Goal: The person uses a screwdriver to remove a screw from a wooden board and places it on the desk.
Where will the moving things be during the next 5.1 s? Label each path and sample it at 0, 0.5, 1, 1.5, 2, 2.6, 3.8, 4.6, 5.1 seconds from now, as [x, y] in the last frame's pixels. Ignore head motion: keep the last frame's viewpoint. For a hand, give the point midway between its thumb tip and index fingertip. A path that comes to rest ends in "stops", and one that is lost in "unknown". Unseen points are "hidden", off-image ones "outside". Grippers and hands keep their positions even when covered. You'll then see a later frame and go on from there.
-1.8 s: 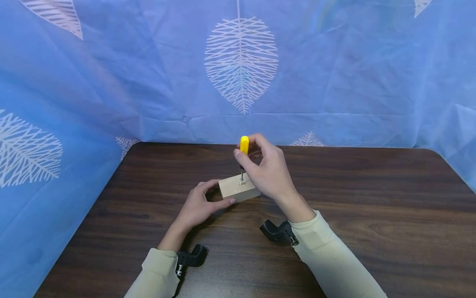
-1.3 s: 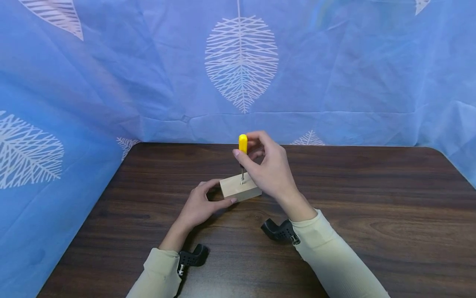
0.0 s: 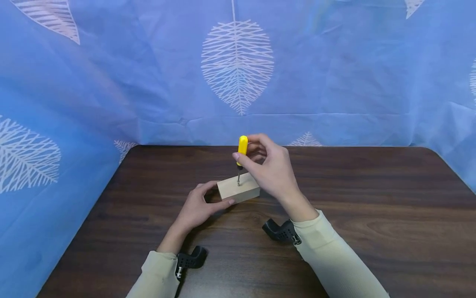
yellow-handled screwdriver: [241, 156] [279, 171] [328, 209] [329, 211] stops
left hand: [236, 191] [235, 192] [235, 192] [234, 192] [235, 192] [234, 191] [213, 151] [231, 189] [231, 189]
right hand: [243, 150] [281, 162] [328, 192] [332, 195] [331, 194] [334, 191] [329, 153] [247, 183] [242, 184]

